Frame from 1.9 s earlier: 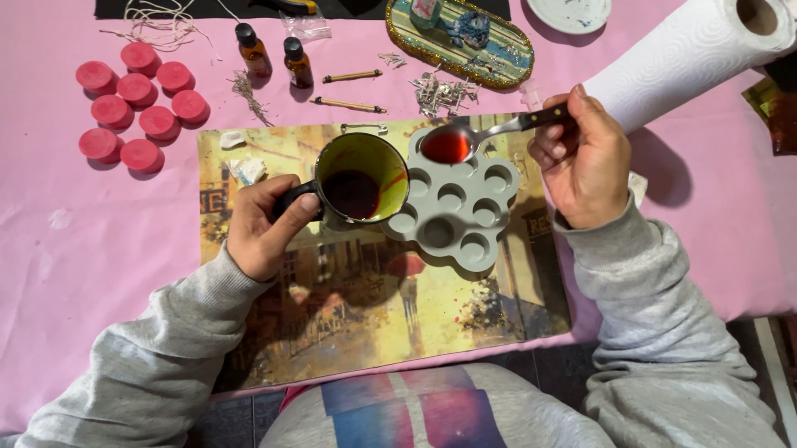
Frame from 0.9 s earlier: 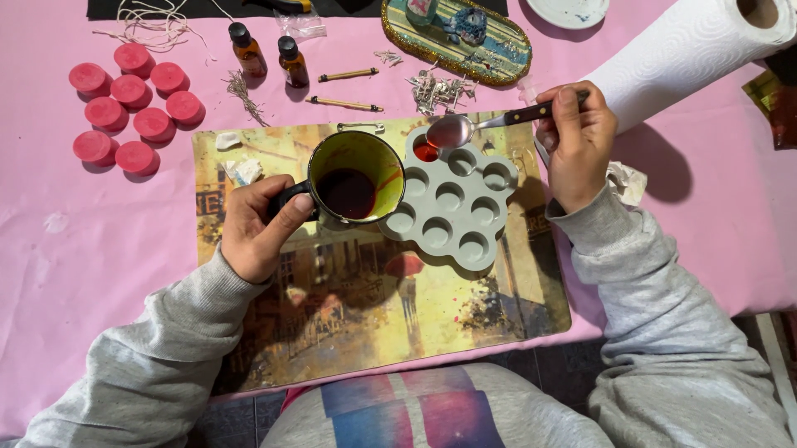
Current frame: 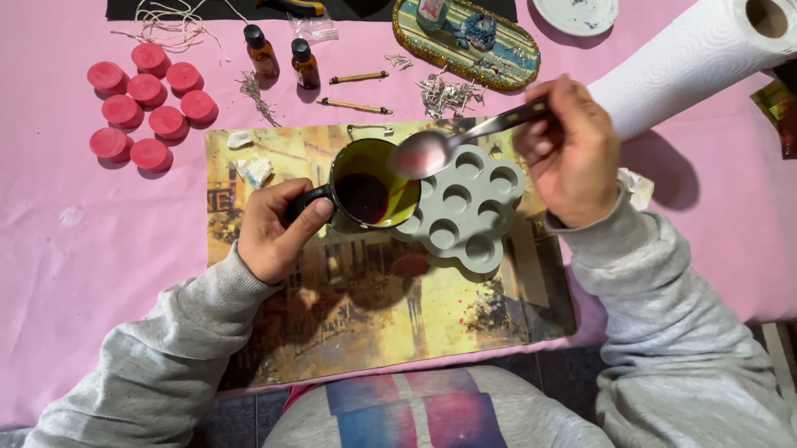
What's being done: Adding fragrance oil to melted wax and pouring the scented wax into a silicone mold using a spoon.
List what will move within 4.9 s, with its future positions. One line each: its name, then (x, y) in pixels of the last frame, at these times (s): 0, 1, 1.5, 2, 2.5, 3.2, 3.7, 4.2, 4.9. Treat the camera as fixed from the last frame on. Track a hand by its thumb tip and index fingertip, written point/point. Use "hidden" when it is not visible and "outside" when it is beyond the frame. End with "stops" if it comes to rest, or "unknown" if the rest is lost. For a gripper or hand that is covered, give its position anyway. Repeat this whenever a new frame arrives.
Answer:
metal spoon with dark wooden handle: (471, 134) (417, 169) (463, 149) (504, 134) (502, 129) (499, 126) (419, 173) (405, 186) (446, 156)
left hand: (325, 208)/(317, 223) (334, 201)/(318, 230) (336, 203)/(320, 232) (332, 203)/(316, 231) (330, 203)/(317, 231) (332, 202)/(318, 231) (339, 204)/(323, 234) stops
right hand: (563, 83)/(538, 102) (484, 112)/(462, 133) (538, 97)/(514, 115) (577, 95)/(552, 111) (570, 92)/(551, 109) (579, 89)/(552, 106) (489, 123)/(464, 136) (448, 138)/(433, 155) (521, 102)/(496, 118)

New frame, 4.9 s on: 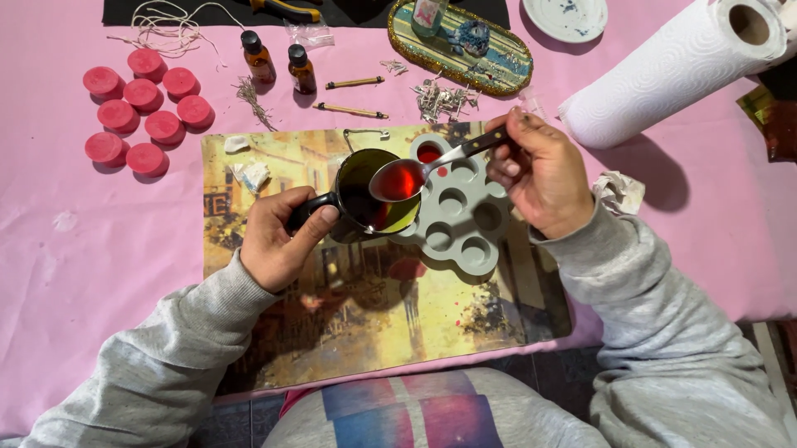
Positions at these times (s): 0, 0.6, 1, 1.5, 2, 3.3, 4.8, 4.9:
metal spoon with dark wooden handle: (442, 159) (492, 136) (492, 132) (489, 141) (497, 131) (422, 178) (493, 135) (494, 134)
right hand: (515, 106)/(491, 123) (568, 96)/(544, 112) (561, 95)/(542, 111) (529, 131)/(521, 134) (574, 90)/(550, 108) (487, 126)/(467, 142) (563, 97)/(544, 113) (561, 96)/(544, 109)

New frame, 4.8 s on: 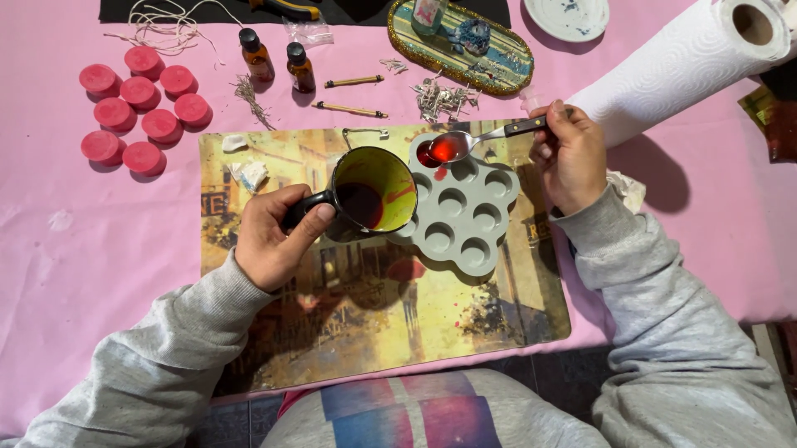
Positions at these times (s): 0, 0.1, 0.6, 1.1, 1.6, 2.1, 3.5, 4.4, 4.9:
metal spoon with dark wooden handle: (491, 134) (492, 133) (492, 136) (475, 142) (402, 183) (409, 181) (490, 137) stops
right hand: (561, 96)/(542, 112) (560, 95)/(542, 109) (537, 117)/(523, 122) (558, 89)/(531, 108) (439, 155)/(427, 160) (469, 129)/(451, 147) (560, 103)/(539, 118) (543, 118)/(526, 124) (570, 99)/(548, 116)

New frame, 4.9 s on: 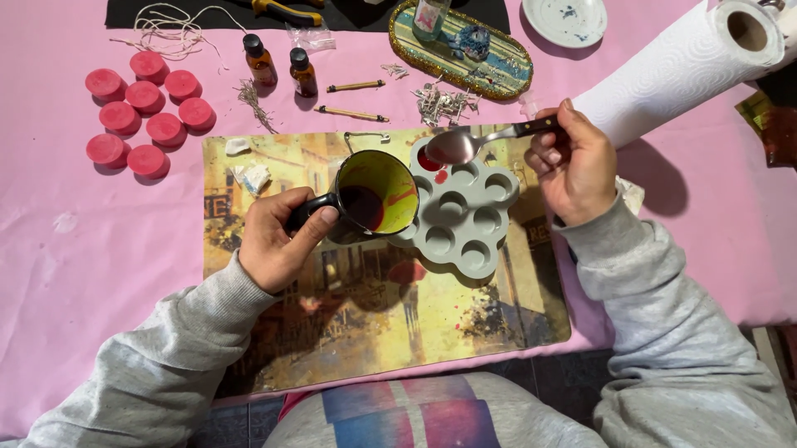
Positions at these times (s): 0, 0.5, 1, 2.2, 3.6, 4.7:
metal spoon with dark wooden handle: (494, 137) (407, 187) (417, 182) (484, 151) (496, 143) (404, 196)
right hand: (568, 101)/(546, 117) (450, 163)/(434, 169) (484, 132)/(461, 147) (564, 106)/(538, 122) (553, 122)/(535, 129) (439, 158)/(424, 170)

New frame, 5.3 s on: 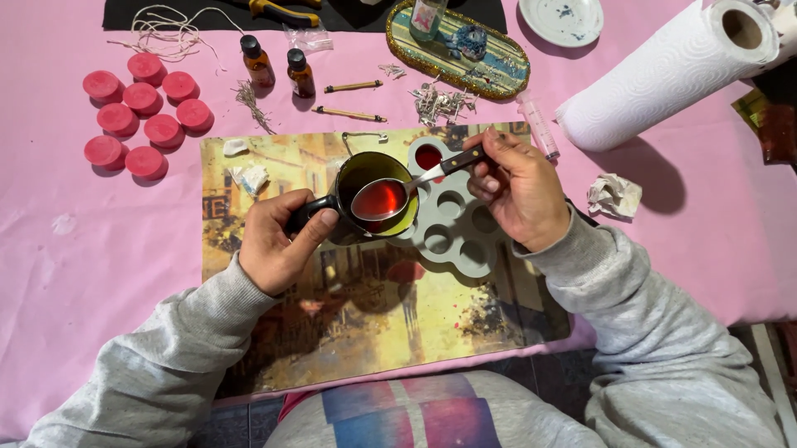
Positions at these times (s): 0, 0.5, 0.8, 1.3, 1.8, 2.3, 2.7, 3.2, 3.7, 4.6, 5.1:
metal spoon with dark wooden handle: (425, 177) (449, 166) (471, 157) (496, 139) (492, 137) (494, 138) (497, 134) (443, 167) (405, 196) (446, 174) (480, 159)
right hand: (491, 128)/(470, 141) (521, 117)/(499, 132) (545, 111)/(524, 126) (568, 102)/(545, 118) (560, 105)/(542, 118) (553, 110)/(535, 122) (561, 109)/(540, 119) (515, 119)/(490, 136) (443, 164)/(431, 173) (516, 128)/(494, 139) (555, 116)/(534, 129)

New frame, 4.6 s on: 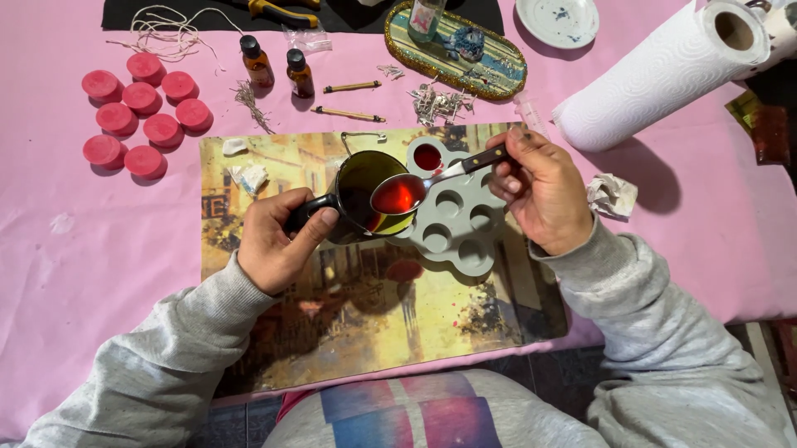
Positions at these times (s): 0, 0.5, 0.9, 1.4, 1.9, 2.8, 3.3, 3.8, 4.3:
metal spoon with dark wooden handle: (446, 173) (479, 158) (496, 141) (492, 139) (492, 137) (410, 179) (403, 195) (419, 182) (446, 169)
right hand: (515, 127)/(494, 139) (555, 115)/(534, 128) (573, 104)/(549, 119) (558, 108)/(542, 122) (560, 105)/(544, 119) (447, 152)/(437, 153) (447, 156)/(432, 170) (482, 134)/(463, 147) (517, 125)/(495, 137)

